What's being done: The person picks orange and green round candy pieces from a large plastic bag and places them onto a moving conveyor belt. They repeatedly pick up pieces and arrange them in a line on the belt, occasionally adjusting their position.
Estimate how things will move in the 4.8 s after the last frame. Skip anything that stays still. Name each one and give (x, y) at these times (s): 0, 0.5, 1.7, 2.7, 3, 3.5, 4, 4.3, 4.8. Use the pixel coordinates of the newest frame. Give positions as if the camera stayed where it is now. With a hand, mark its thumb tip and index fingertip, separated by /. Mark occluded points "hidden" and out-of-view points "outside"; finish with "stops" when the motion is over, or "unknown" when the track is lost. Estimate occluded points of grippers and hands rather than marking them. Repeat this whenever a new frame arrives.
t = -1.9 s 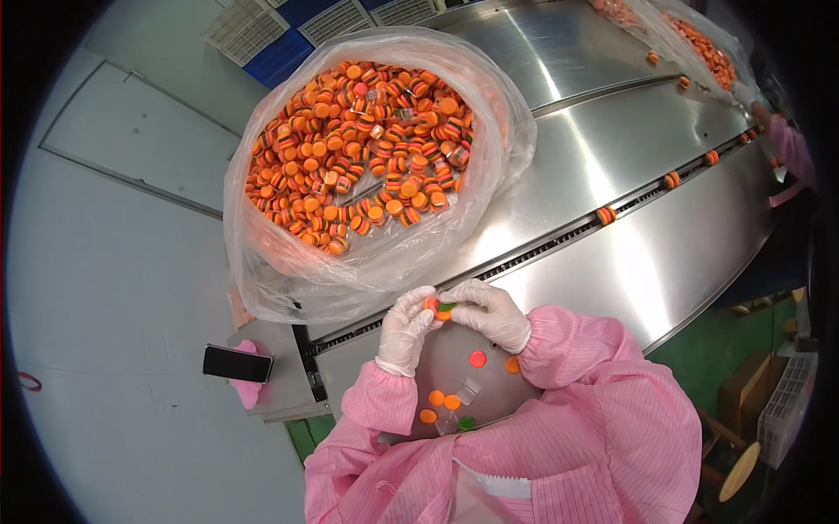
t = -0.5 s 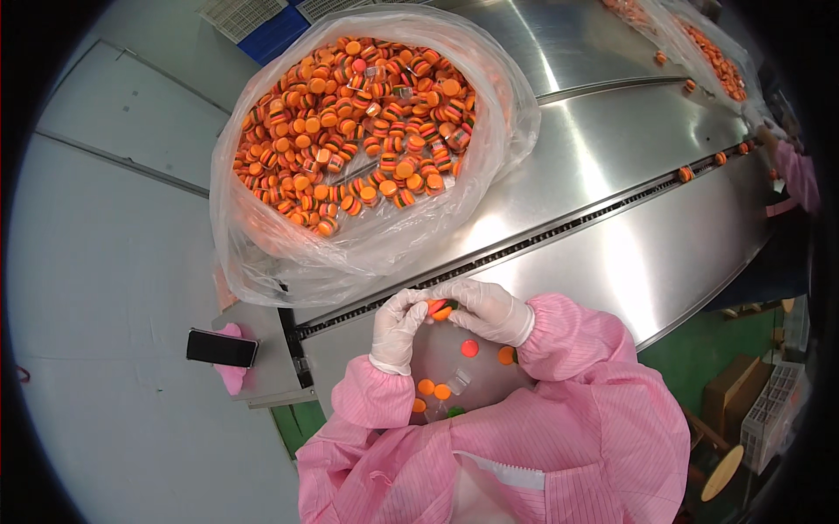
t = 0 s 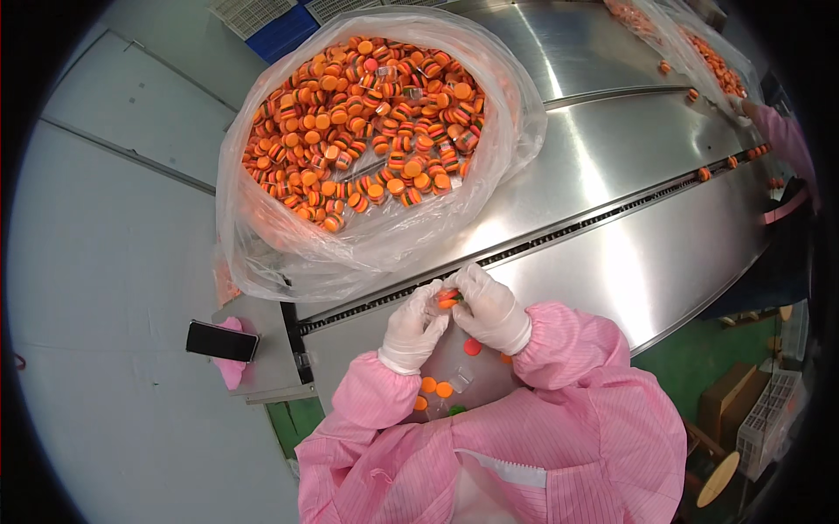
striped burger candy: (447, 299) (408, 308) (417, 287) (761, 155) stops
striped burger candy: hidden hidden hidden hidden (423, 146) (449, 265) (630, 204) (726, 172) (726, 172)
striped burger candy: hidden hidden hidden (392, 187) (384, 210) (372, 218) (397, 306) (481, 272) (653, 196)
striped burger candy: hidden hidden hidden hidden hidden (436, 185) (407, 190) (437, 191) (608, 215)
left hand: (440, 316)/(438, 286) (439, 319)/(431, 284) (427, 286)/(435, 273) (404, 206)/(406, 187) (401, 218)/(397, 202) (384, 214)/(380, 203) (404, 280)/(402, 277) (371, 214)/(363, 206) (393, 277)/(403, 265)
right hand: (459, 305)/(453, 288) (437, 328)/(424, 310) (445, 179)/(447, 169) (441, 157)/(433, 147) (433, 178)/(429, 166) (464, 270)/(461, 263) (412, 210)/(411, 203) (397, 286)/(395, 281) (436, 188)/(435, 176)

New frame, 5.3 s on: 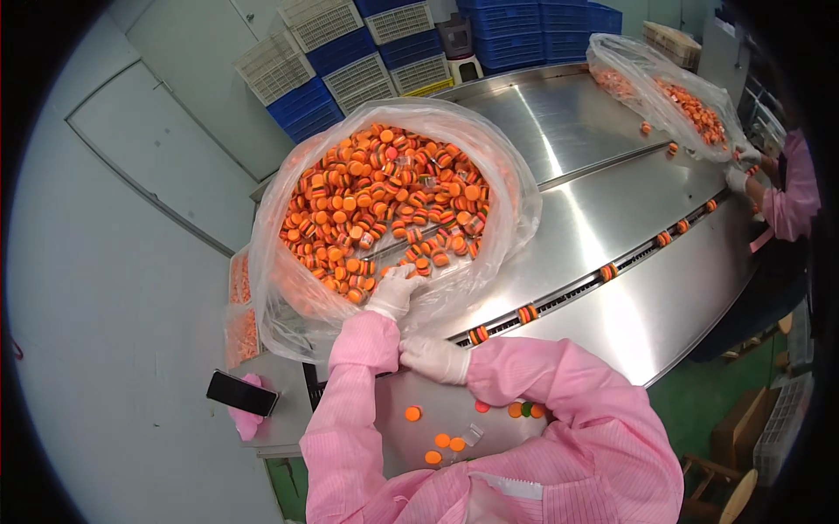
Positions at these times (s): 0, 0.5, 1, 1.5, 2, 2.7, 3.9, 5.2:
striped burger candy: (438, 304) (429, 354) (429, 354) (429, 354) (429, 354) (429, 354) (429, 354) hidden
striped burger candy: (410, 272) (415, 358) hidden hidden hidden (569, 294) (569, 294) hidden
striped burger candy: hidden (420, 252) (386, 343) (416, 352) stops
striped burger candy: hidden hidden (363, 266) (392, 362) (411, 359) stops
striped burger candy: hidden hidden hidden hidden (408, 277) (430, 352) stops
striped burger candy: hidden hidden hidden (402, 279) (393, 279) (396, 364) hidden (627, 262)
striped burger candy: hidden hidden hidden hidden hidden (425, 244) (635, 260) (635, 260)
striped burger candy: hidden hidden hidden hidden hidden hidden (409, 250) (552, 312)
left hand: (409, 285)/(422, 279) (409, 363)/(410, 351) (377, 277)/(368, 272) (387, 361)/(389, 353) (394, 281)/(395, 275) (394, 365)/(390, 357) (401, 338)/(400, 333) (385, 304)/(383, 298)
right hand: (412, 367)/(400, 360) (422, 271)/(419, 265) (389, 346)/(390, 337) (415, 325)/(415, 320) (410, 287)/(400, 273) (435, 261)/(434, 251) (428, 269)/(426, 264) (456, 248)/(453, 241)

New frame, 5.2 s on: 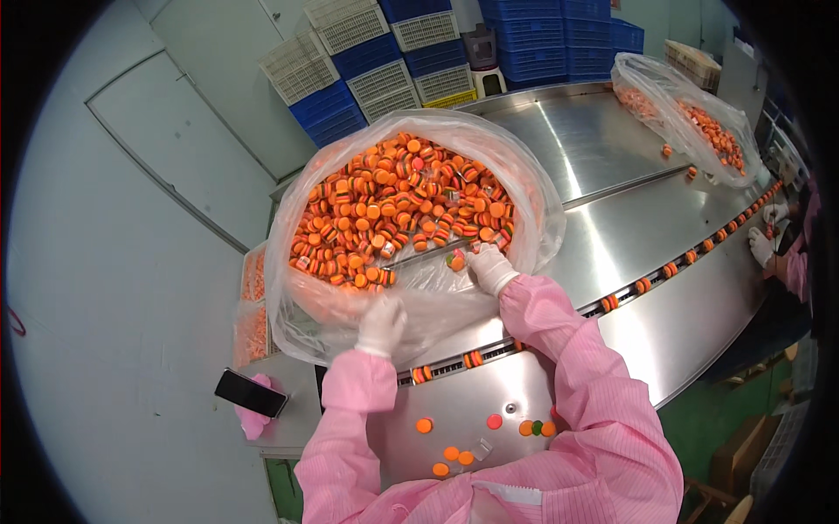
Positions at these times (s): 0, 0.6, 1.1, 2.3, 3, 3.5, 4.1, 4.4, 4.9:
striped burger candy: (475, 248) (431, 369) (473, 357) hidden hidden hidden hidden hidden hidden
striped burger candy: hidden (376, 290) (386, 314) (456, 361) (457, 367) (460, 366) (455, 368) (464, 367) (466, 362)
left hand: (401, 316)/(399, 310) (389, 315)/(382, 298) (385, 323)/(395, 311) (461, 366)/(459, 340) (459, 376)/(458, 354) (458, 376)/(455, 351) (455, 378)/(453, 354) (462, 379)/(460, 351) (464, 378)/(466, 360)
right hand: (475, 264)/(472, 256) (423, 398)/(413, 391) (451, 269)/(447, 263) (459, 367)/(447, 350) (469, 366)/(459, 344) (471, 363)/(466, 349) (475, 363)/(461, 343) (462, 377)/(455, 341) (466, 371)/(454, 346)

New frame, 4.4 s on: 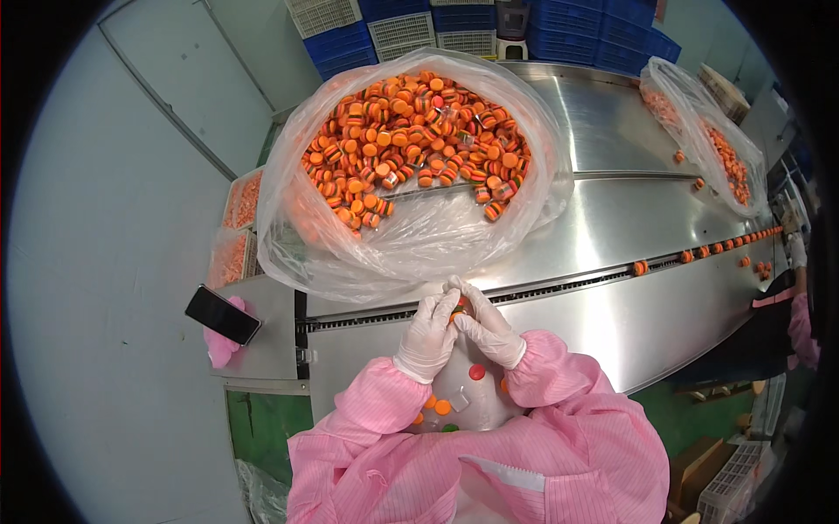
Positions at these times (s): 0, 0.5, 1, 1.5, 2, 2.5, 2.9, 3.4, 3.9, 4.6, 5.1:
striped burger candy: (460, 308) (461, 304) (465, 306) (488, 297) (481, 303) (504, 298) (504, 298) (504, 298) hidden hidden hidden
striped burger candy: hidden hidden hidden (369, 219) (421, 250) (447, 307) (447, 307) (447, 307) hidden hidden hidden
striped burger candy: hidden hidden hidden hidden hidden hidden (415, 207) (487, 285) (667, 246) stops
striped burger candy: hidden hidden hidden hidden hidden hidden (500, 185) (586, 207) (684, 244) stops
striped burger candy: hidden hidden hidden hidden hidden hidden hidden hidden hidden (360, 213) (384, 234)
striped burger candy: hidden hidden hidden hidden hidden hidden hidden hidden hidden (500, 186) (475, 209)
left hand: (453, 322)/(458, 290) (455, 322)/(460, 302) (455, 321)/(459, 301) (366, 221)/(370, 212) (415, 260)/(421, 249) (418, 255)/(421, 243) (397, 232)/(392, 218) (423, 304)/(426, 297) (410, 285)/(411, 280) (374, 233)/(374, 220) (380, 236)/(384, 226)
right hand: (455, 319)/(452, 280) (458, 314)/(448, 287) (470, 314)/(454, 291) (489, 299)/(479, 287) (479, 308)/(469, 297) (514, 273)/(523, 269) (480, 215)/(479, 210) (502, 300)/(506, 275) (573, 277)/(603, 250) (501, 203)/(499, 192) (479, 226)/(473, 208)

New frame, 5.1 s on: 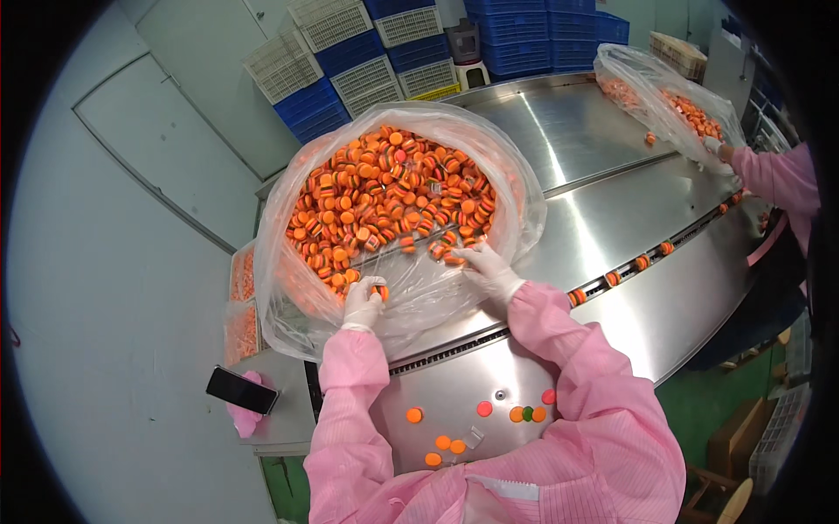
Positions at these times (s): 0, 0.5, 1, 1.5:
striped burger candy: (380, 292) (437, 356) (477, 340) (477, 340)
striped burger candy: (455, 257) (516, 323) (542, 313) (568, 302)
striped burger candy: hidden (398, 284) (399, 274) (437, 355)
left hand: (378, 295)/(380, 284) (429, 354)/(426, 349) (411, 289)/(407, 279) (430, 349)/(425, 345)
right hand: (466, 269)/(457, 254) (512, 322)/(523, 313) (473, 254)/(468, 246) (490, 344)/(492, 338)

